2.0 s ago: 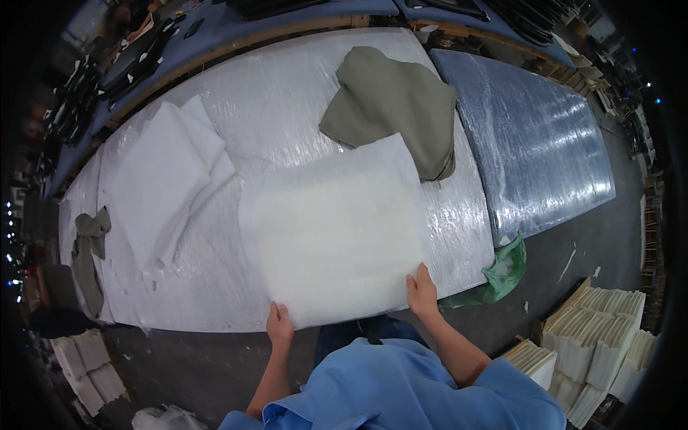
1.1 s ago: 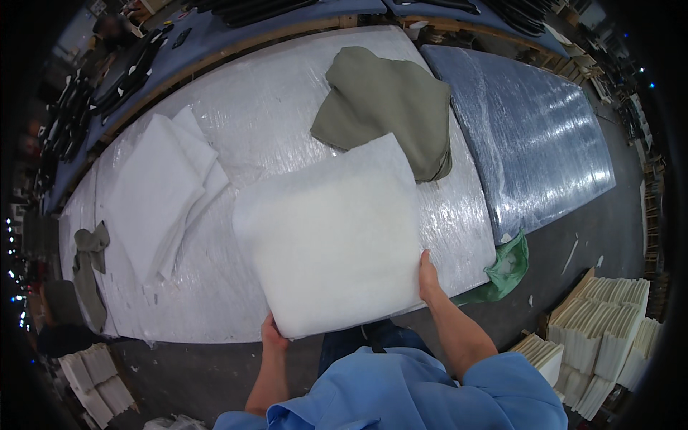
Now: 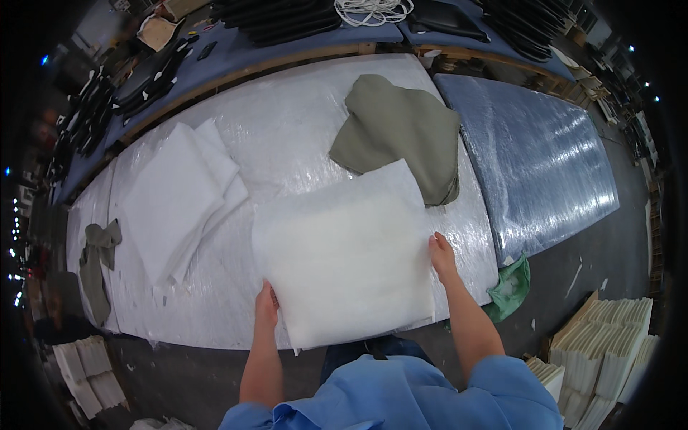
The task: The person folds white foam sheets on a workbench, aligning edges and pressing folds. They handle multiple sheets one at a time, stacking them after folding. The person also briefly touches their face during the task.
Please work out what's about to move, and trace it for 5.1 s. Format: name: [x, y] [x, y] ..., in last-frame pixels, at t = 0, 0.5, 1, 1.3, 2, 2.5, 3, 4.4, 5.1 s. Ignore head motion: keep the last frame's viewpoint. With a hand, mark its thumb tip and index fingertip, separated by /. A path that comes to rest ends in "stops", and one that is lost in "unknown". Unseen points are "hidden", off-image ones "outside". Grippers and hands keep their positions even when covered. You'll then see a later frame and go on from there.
left hand: [264, 278]/[276, 281] [258, 269]/[266, 280] [252, 272]/[256, 277] [270, 289]/[269, 287] [273, 277]/[285, 274] [266, 274]/[270, 280] [267, 257]/[272, 257] [265, 232]/[266, 238] [275, 235]/[281, 241]
right hand: [432, 236]/[431, 234] [423, 228]/[421, 236] [430, 230]/[430, 234] [425, 244]/[426, 242] [423, 232]/[411, 249] [420, 235]/[420, 246] [403, 219]/[408, 221] [404, 197]/[401, 209] [406, 188]/[396, 205]

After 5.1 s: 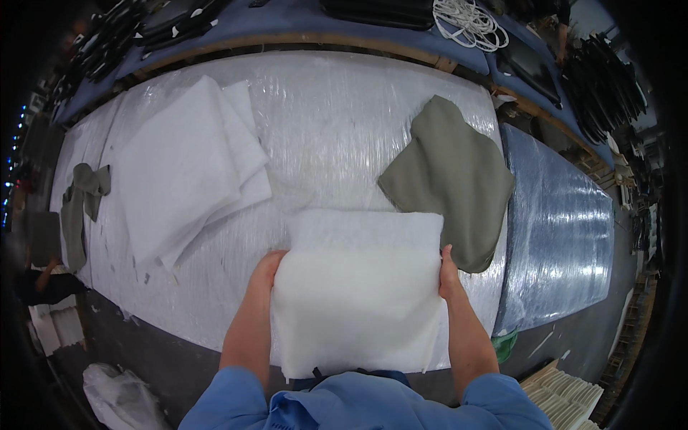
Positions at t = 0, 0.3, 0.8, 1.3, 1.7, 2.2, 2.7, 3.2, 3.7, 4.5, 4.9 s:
foam pad wrapped in white batting: [359, 295] [359, 291] [363, 295] [358, 296] [361, 292] [357, 294] [358, 294] [359, 297] [356, 297] [362, 279] [352, 280]
left hand: [294, 247]/[298, 253] [259, 239]/[258, 243] [285, 247]/[295, 252] [273, 284]/[281, 288] [266, 309]/[271, 309] [278, 331]/[287, 333] [296, 345]/[277, 334] [311, 352]/[279, 335] [309, 345]/[275, 327] [285, 243]/[292, 250] [267, 269]/[276, 266]
right hand: [448, 242]/[429, 250] [459, 251]/[448, 261] [448, 250]/[433, 258] [459, 273]/[446, 278] [457, 292]/[448, 294] [441, 322]/[425, 327] [406, 344]/[437, 327] [387, 356]/[424, 326] [395, 345]/[431, 315] [443, 253]/[434, 251] [450, 284]/[453, 265]

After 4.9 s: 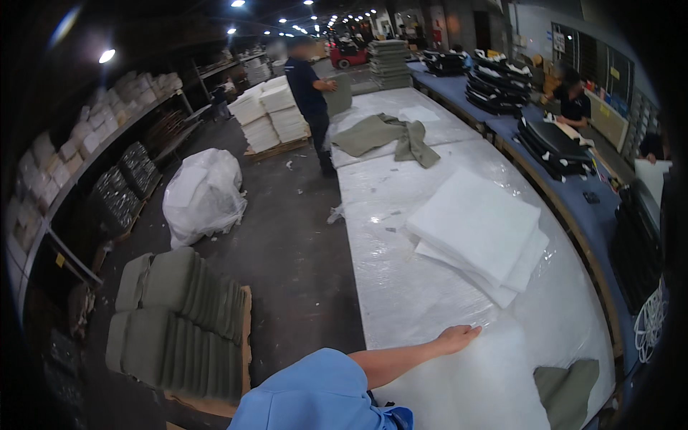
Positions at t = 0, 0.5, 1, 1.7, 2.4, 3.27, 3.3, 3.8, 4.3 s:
foam pad wrapped in white batting: [473, 387] [482, 382] [451, 376] [389, 357] [403, 364] [405, 366] [406, 362] [418, 368] [414, 375]
left hand: [480, 327]/[469, 333] [496, 294]/[492, 306] [407, 348]/[411, 328] [391, 376]/[406, 371] [403, 363]/[402, 329] [406, 345]/[405, 312] [408, 336]/[406, 306] [437, 315]/[442, 285] [438, 312]/[439, 286]
right hand: outside outside outside [435, 382]/[443, 361] [415, 358]/[415, 340] [426, 357]/[422, 353] [426, 358]/[421, 353] [432, 359]/[422, 358] [435, 360]/[427, 356]

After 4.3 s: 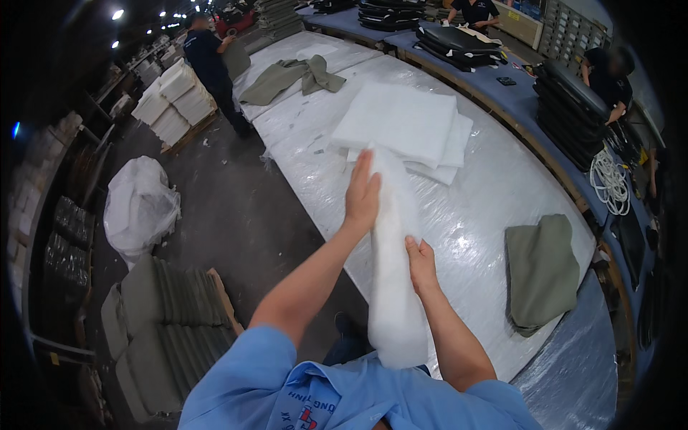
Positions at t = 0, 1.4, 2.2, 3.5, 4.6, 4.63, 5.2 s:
foam pad wrapped in white batting: [394, 258] [362, 256] [388, 249] [405, 262] [393, 250] [393, 249] [382, 261]
left hand: [387, 185]/[380, 166] [365, 311]/[352, 270] [399, 315]/[410, 291] [408, 219]/[404, 219] [387, 212]/[383, 176] [384, 216]/[375, 180] [394, 230]/[378, 194]
right hand: [406, 236]/[397, 237] [367, 275]/[368, 287] [410, 266]/[408, 274] [432, 249]/[416, 264] [402, 219]/[399, 232] [400, 219]/[397, 232] [386, 216]/[388, 229]

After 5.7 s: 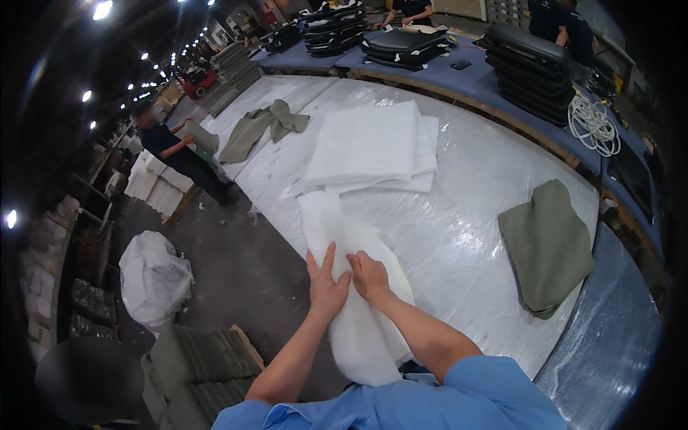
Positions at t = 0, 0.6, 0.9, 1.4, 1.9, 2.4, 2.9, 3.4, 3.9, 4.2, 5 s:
left hand: [349, 273]/[333, 242] [345, 272]/[328, 241] [352, 268]/[335, 238] [337, 244]/[325, 223] [340, 242]/[332, 218] [334, 246]/[330, 227] [336, 246]/[331, 227] [334, 246]/[329, 225] [333, 247]/[328, 226] [323, 250]/[315, 229] [328, 243]/[322, 223]
right hand: [352, 254]/[359, 266] [373, 252]/[377, 261] [343, 223]/[351, 236] [366, 243]/[372, 251] [344, 204]/[348, 215] [346, 218]/[350, 231] [339, 204]/[345, 203] [364, 228]/[366, 233] [331, 217]/[336, 228] [358, 239]/[362, 245] [363, 258]/[366, 262]

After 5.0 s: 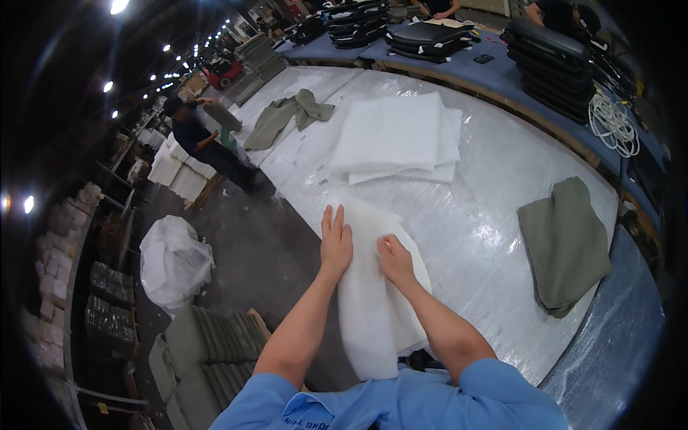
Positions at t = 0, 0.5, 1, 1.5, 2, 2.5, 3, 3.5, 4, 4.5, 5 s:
foam pad wrapped in white batting: [372, 285] [392, 276] [400, 277] [394, 270] [389, 278] [389, 282] [395, 273] [389, 275] [396, 269] [398, 262] [382, 233]
left hand: [353, 221]/[347, 201] [372, 210]/[364, 189] [380, 206]/[369, 182] [399, 297]/[382, 261] [386, 299]/[372, 263] [382, 298]/[368, 261] [399, 317]/[394, 284] [388, 313]/[385, 285] [402, 308]/[399, 279] [392, 247]/[385, 215] [371, 220]/[370, 204]
right hand: [386, 238]/[389, 244] [401, 245]/[407, 246] [410, 266]/[411, 283] [401, 273]/[405, 286] [420, 271]/[423, 275] [416, 289]/[413, 297] [405, 298]/[412, 309] [415, 312]/[416, 307] [422, 289]/[428, 294] [416, 287]/[425, 273] [377, 225]/[379, 233]

